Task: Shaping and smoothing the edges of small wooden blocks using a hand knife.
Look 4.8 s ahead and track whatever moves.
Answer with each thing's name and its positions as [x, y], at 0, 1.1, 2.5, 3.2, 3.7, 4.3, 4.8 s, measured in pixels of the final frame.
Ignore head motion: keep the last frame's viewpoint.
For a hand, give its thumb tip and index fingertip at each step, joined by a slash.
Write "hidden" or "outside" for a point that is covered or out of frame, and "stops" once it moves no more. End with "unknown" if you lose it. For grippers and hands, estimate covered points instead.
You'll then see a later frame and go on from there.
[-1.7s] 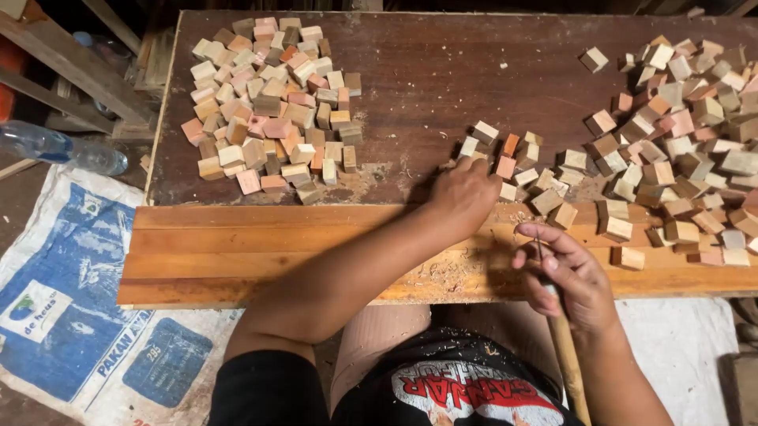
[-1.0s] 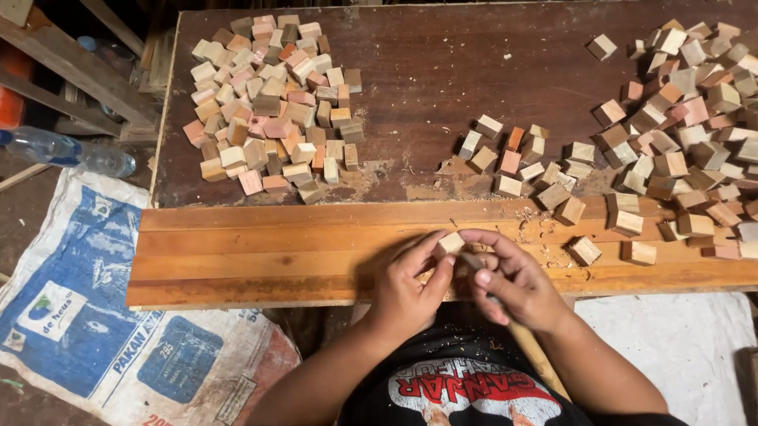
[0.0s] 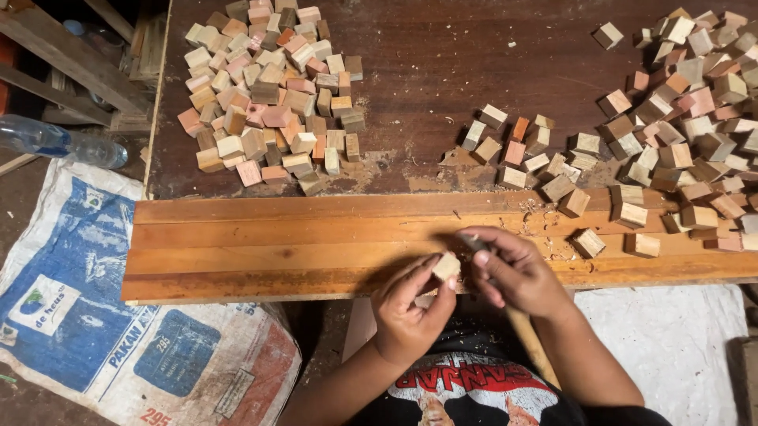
long wooden-handled knife: [518, 319] [508, 328] [507, 331] [504, 335] [505, 337] [507, 333] [514, 323]
small cream wooden block: [447, 267] [443, 266] [447, 277] [444, 275] [444, 269] [449, 275] [455, 283]
left hand: [450, 280]/[442, 260] [439, 279]/[439, 253] [455, 296]/[443, 264] [451, 288]/[438, 260] [446, 278]/[430, 256] [448, 288]/[433, 264] [454, 295]/[445, 269]
right hand: [479, 261]/[461, 236] [476, 277]/[460, 255] [473, 277]/[455, 256] [474, 295]/[454, 265] [471, 295]/[452, 260] [475, 290]/[460, 267] [488, 270]/[474, 246]

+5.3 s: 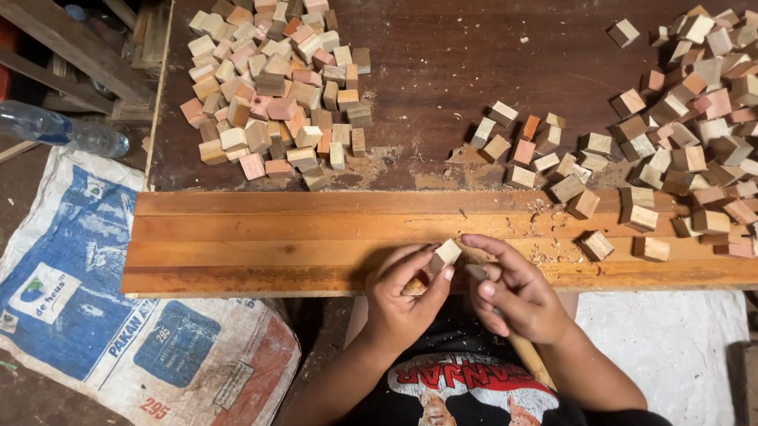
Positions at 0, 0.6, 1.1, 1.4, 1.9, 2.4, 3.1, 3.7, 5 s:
long wooden-handled knife: [514, 335] [513, 329] [513, 339] [511, 337] [524, 323] [515, 341] [519, 341] [511, 336] [510, 339]
small cream wooden block: [447, 254] [448, 262] [450, 268] [450, 268] [458, 276] [452, 265] [457, 273] [457, 275] [450, 270]
left hand: [449, 273]/[435, 253] [449, 276]/[441, 254] [442, 285]/[441, 258] [445, 280]/[443, 256] [449, 284]/[457, 264] [457, 283]/[449, 252] [457, 295]/[452, 263] [457, 295]/[449, 267] [458, 283]/[448, 255]
right hand: [484, 289]/[466, 241] [477, 279]/[457, 247] [481, 298]/[455, 257] [478, 293]/[458, 265] [498, 269]/[479, 239] [481, 301]/[461, 246] [489, 299]/[466, 249] [481, 296]/[462, 266] [475, 300]/[455, 260]

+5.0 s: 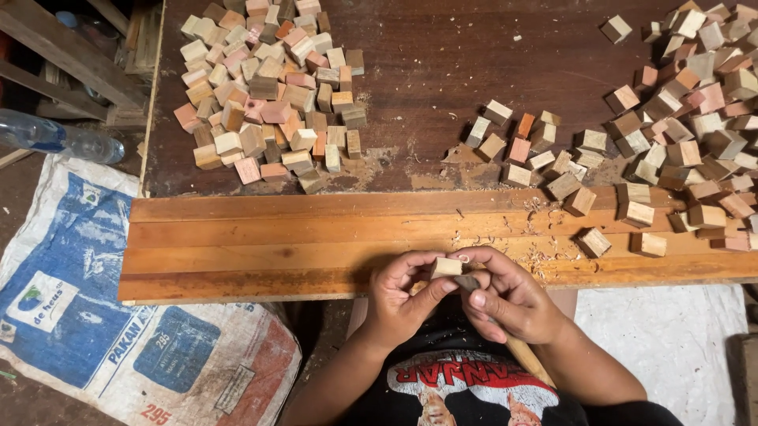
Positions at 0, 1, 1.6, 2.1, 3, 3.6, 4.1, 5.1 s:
long wooden-handled knife: [508, 337] [510, 336] [499, 270] [477, 228] [513, 315] [497, 328] stops
small cream wooden block: [447, 269] [449, 276] [347, 168] [344, 147] [338, 113] stops
small greenish-beige wooden block: [477, 131] [477, 131] [477, 131] [477, 131] [439, 238] [436, 254] [438, 258] [443, 256]
left hand: [455, 282]/[444, 254] [450, 293]/[442, 264] [341, 180]/[337, 165] [356, 107]/[345, 87] [437, 256]/[433, 221] [437, 271]/[428, 245] [439, 276]/[432, 246] [442, 273]/[445, 264]
right hand: [473, 298]/[452, 259] [478, 299]/[457, 271] [450, 199]/[433, 165] [415, 135]/[404, 89] [479, 273]/[459, 237] [456, 284]/[441, 242] [452, 290]/[439, 245] [458, 285]/[443, 244]

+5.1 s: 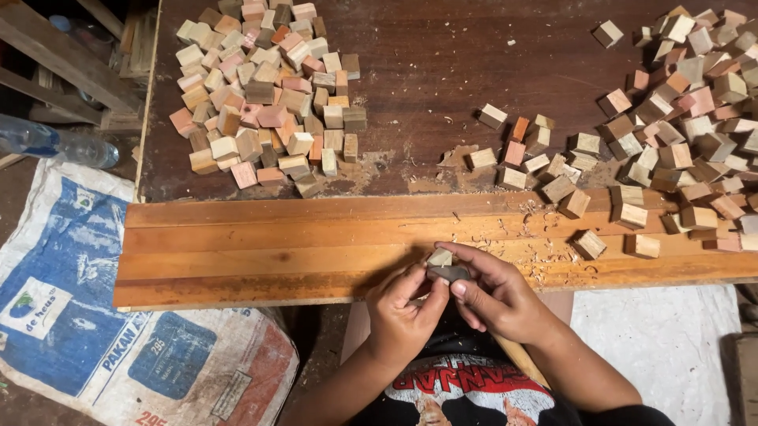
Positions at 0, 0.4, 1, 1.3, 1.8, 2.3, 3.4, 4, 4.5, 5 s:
long wooden-handled knife: [496, 335] [495, 336] [504, 340] [501, 338] [503, 339] [502, 332] [501, 334] [506, 330] [515, 330] [498, 347]
small greenish-beige wooden block: [439, 259] [441, 260] [438, 270] [439, 272] [444, 275] [440, 270] [435, 270] [444, 293] [432, 265] [436, 267]
left hand: [439, 276]/[441, 267] [440, 278]/[434, 262] [435, 286]/[437, 259] [437, 288]/[441, 262] [440, 286]/[444, 261] [452, 293]/[443, 249] [426, 281]/[437, 252] [433, 301]/[438, 281] [432, 283]/[432, 271] [434, 285]/[429, 258]
right hand: [455, 287]/[440, 247] [457, 292]/[445, 250] [470, 300]/[448, 257] [467, 299]/[447, 265] [469, 300]/[450, 272] [472, 290]/[455, 260] [468, 291]/[447, 258] [472, 285]/[453, 259] [489, 286]/[466, 250] [455, 301]/[442, 252]

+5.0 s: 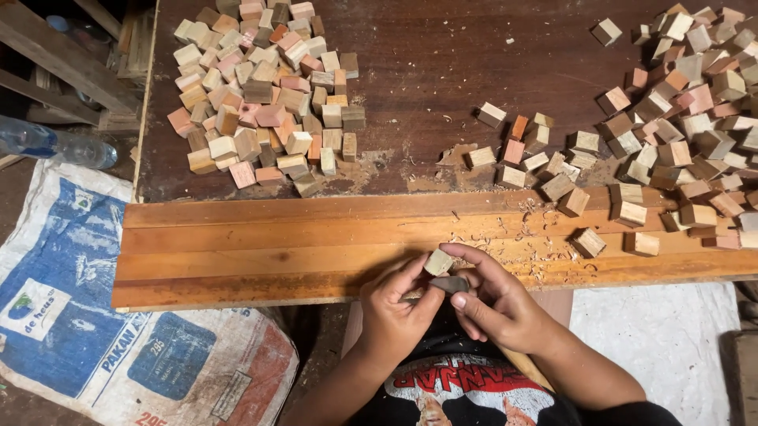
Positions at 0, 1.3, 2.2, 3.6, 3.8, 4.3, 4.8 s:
long wooden-handled knife: [500, 343] [503, 335] [503, 335] [507, 323] [505, 330] [500, 338] [509, 333]
small greenish-beige wooden block: [438, 263] [437, 272] [445, 279] [449, 274] [444, 268] [442, 272] [439, 280]
left hand: [435, 281]/[431, 254] [438, 283]/[443, 258] [441, 291]/[439, 267] [442, 289]/[445, 266] [434, 279]/[443, 256] [440, 291]/[433, 263] [439, 290]/[433, 265]
right hand: [457, 298]/[443, 249] [478, 297]/[456, 262] [471, 296]/[451, 274] [475, 279]/[456, 253] [477, 290]/[457, 253] [467, 300]/[443, 265] [482, 294]/[460, 258]

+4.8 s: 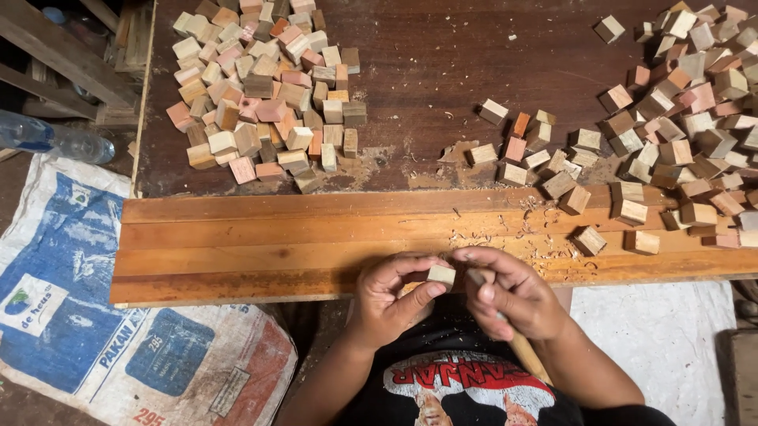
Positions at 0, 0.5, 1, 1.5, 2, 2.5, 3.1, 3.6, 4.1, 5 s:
long wooden-handled knife: [510, 330] [509, 272] [478, 225] [575, 304] [504, 323] [509, 320] [504, 337] [508, 329] [503, 340] [503, 332]
small greenish-beige wooden block: [441, 277] [361, 156] [332, 134] [306, 114] stops
small pale tan wooden block: [493, 111] [493, 111] [493, 111] [466, 175] [436, 244] [448, 262] [448, 274] [454, 275] [450, 270] [442, 267]
left hand: [440, 287]/[434, 262] [362, 172]/[357, 156] [345, 100]/[331, 66] [484, 130]/[488, 133] [440, 255]/[433, 231] [452, 273]/[443, 249] [447, 291]/[444, 264] [452, 285]/[446, 262] [450, 291]/[439, 259] [432, 270]/[445, 245]
right hand: [483, 291]/[461, 256] [461, 196]/[447, 151] [410, 127]/[406, 85] [552, 233]/[536, 193] [465, 276]/[453, 230] [471, 267]/[458, 241] [470, 300]/[448, 269] [480, 282]/[464, 261] [468, 299]/[450, 254] [472, 287]/[451, 251]

